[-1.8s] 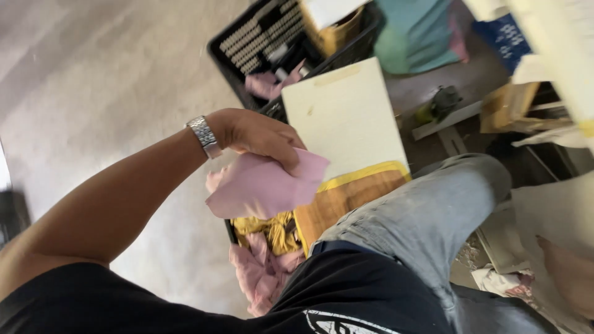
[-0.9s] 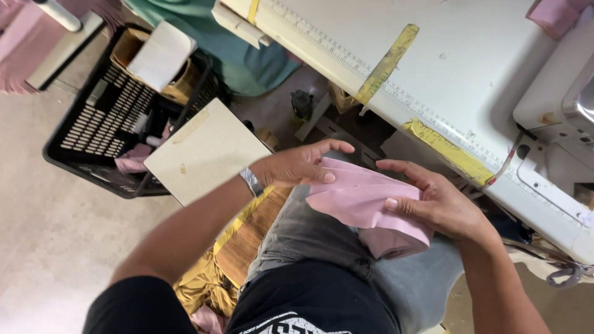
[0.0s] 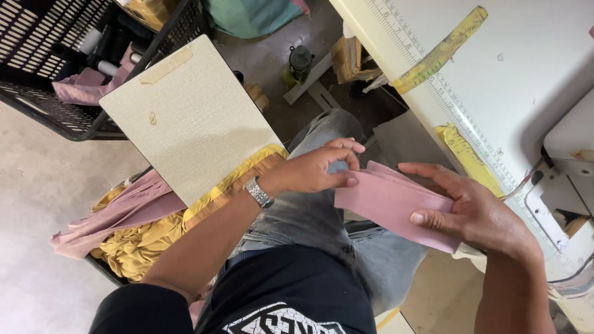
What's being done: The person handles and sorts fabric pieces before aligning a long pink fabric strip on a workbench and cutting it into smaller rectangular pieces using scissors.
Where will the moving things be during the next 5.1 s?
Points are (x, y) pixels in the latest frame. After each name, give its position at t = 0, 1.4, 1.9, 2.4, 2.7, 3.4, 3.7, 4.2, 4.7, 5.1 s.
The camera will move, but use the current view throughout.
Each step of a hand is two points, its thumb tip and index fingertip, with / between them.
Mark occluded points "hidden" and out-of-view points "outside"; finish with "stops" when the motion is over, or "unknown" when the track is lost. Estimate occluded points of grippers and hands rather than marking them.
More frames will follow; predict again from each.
stack of long pink fabric strips: (394, 206) (372, 157) (393, 170) (475, 163) (519, 136) (516, 141) (520, 140) (507, 143) (533, 148) (526, 154)
left hand: (357, 181)/(354, 177) (371, 184)/(353, 108) (380, 186)/(386, 141) (577, 30)/(580, 39) (569, 52)/(558, 99) (542, 114)/(557, 105) (546, 117)/(564, 105) (533, 111)/(546, 100) (578, 157)/outside (556, 151)/outside
right hand: (412, 215)/(401, 169) (379, 170)/(378, 144) (403, 186)/(394, 156) (508, 163)/(509, 146) (528, 137)/(532, 125) (520, 142)/(535, 129) (514, 145)/(530, 131) (512, 153)/(526, 133) (514, 152)/(519, 134) (518, 146)/(519, 132)

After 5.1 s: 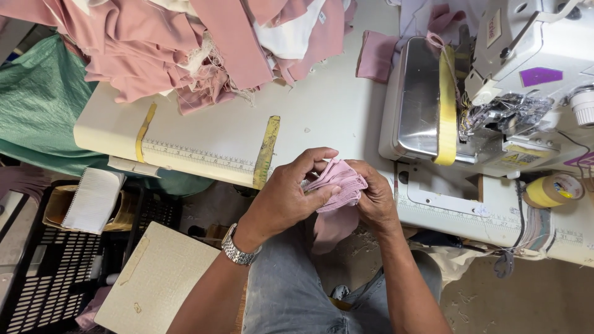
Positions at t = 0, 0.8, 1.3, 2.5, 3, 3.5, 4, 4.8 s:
left hand: (332, 192)/(334, 153) (333, 196)/(340, 154) (324, 185)/(331, 154) (353, 214)/(343, 179) (337, 193)/(338, 183) (336, 196)/(340, 184) (334, 199)/(342, 197) (340, 204)/(336, 192)
right hand: (344, 185)/(342, 174) (344, 187)/(339, 175) (343, 185)/(338, 175) (351, 186)/(351, 171) (355, 195)/(352, 171) (351, 193)/(349, 172) (348, 195)/(348, 172) (344, 192)/(341, 176)

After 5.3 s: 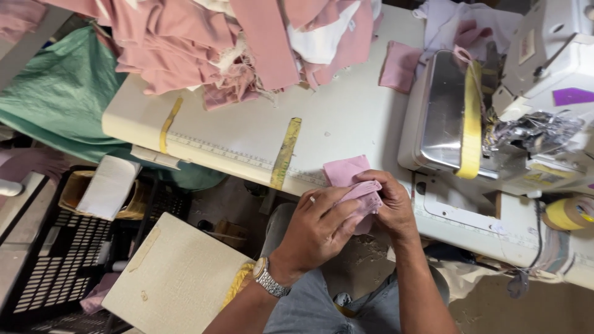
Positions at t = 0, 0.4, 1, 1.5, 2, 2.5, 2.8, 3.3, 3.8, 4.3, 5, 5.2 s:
stack of long pink fabric strips: (355, 190) (351, 192) (351, 190) (350, 195) (352, 191) (350, 189) (354, 190) (344, 227) (342, 225) (346, 225) (350, 227) (352, 221)
left hand: (360, 216)/(362, 202) (353, 203)/(351, 193) (336, 164)/(333, 149) (349, 201)/(348, 179) (347, 200)/(348, 180) (346, 219)/(322, 156) (337, 184)/(305, 149) (350, 264)/(340, 215) (342, 241)/(340, 215) (353, 244)/(348, 218) (347, 222)/(346, 217) (350, 224)/(351, 222)
right hand: (363, 202)/(363, 178) (358, 198)/(357, 180) (360, 195)/(375, 154) (361, 188)/(358, 175) (361, 183)/(353, 174) (363, 181)/(356, 177) (370, 179)/(369, 173) (368, 233)/(374, 208) (359, 242)/(378, 224) (356, 235)/(357, 238) (369, 243)/(374, 241) (369, 230)/(375, 231)

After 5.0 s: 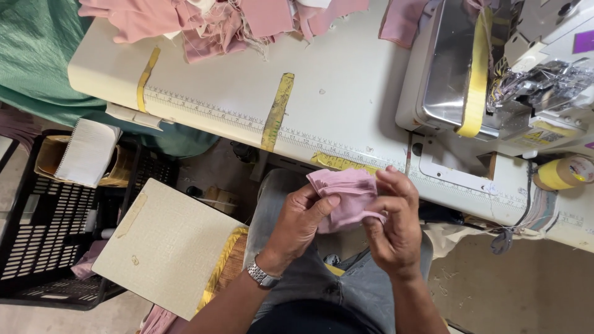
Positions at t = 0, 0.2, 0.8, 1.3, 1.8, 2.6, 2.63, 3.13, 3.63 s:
stack of long pink fabric strips: (346, 197) (348, 191) (349, 187) (345, 185) (346, 191) (345, 195) (345, 195) (343, 200) (380, 200)
left hand: (343, 192)/(342, 186) (347, 194)/(347, 192) (349, 204)/(351, 182) (341, 199)/(345, 175) (339, 202)/(346, 183) (344, 210)/(347, 184) (342, 211)/(346, 185) (333, 184)/(352, 185) (361, 220)/(383, 190)
right hand: (365, 213)/(370, 211) (365, 199)/(371, 200) (362, 201)/(372, 196) (362, 196)/(375, 197) (358, 203)/(363, 181) (356, 202)/(359, 187) (356, 203)/(359, 188) (361, 203)/(362, 191) (383, 209)/(387, 166)

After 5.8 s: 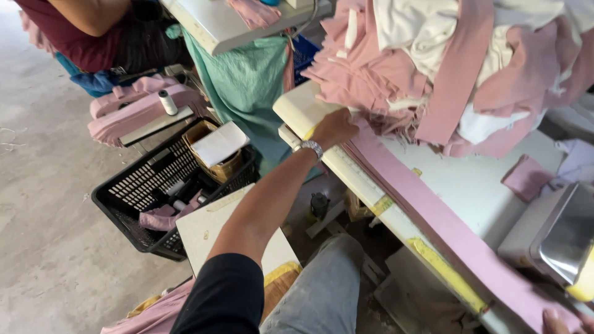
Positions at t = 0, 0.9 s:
stack of long pink fabric strips: (441, 223) (427, 208)
left hand: (354, 131)/(350, 127) (393, 153)/(389, 157)
right hand: (543, 308)/(570, 302) (482, 294)/(498, 276)

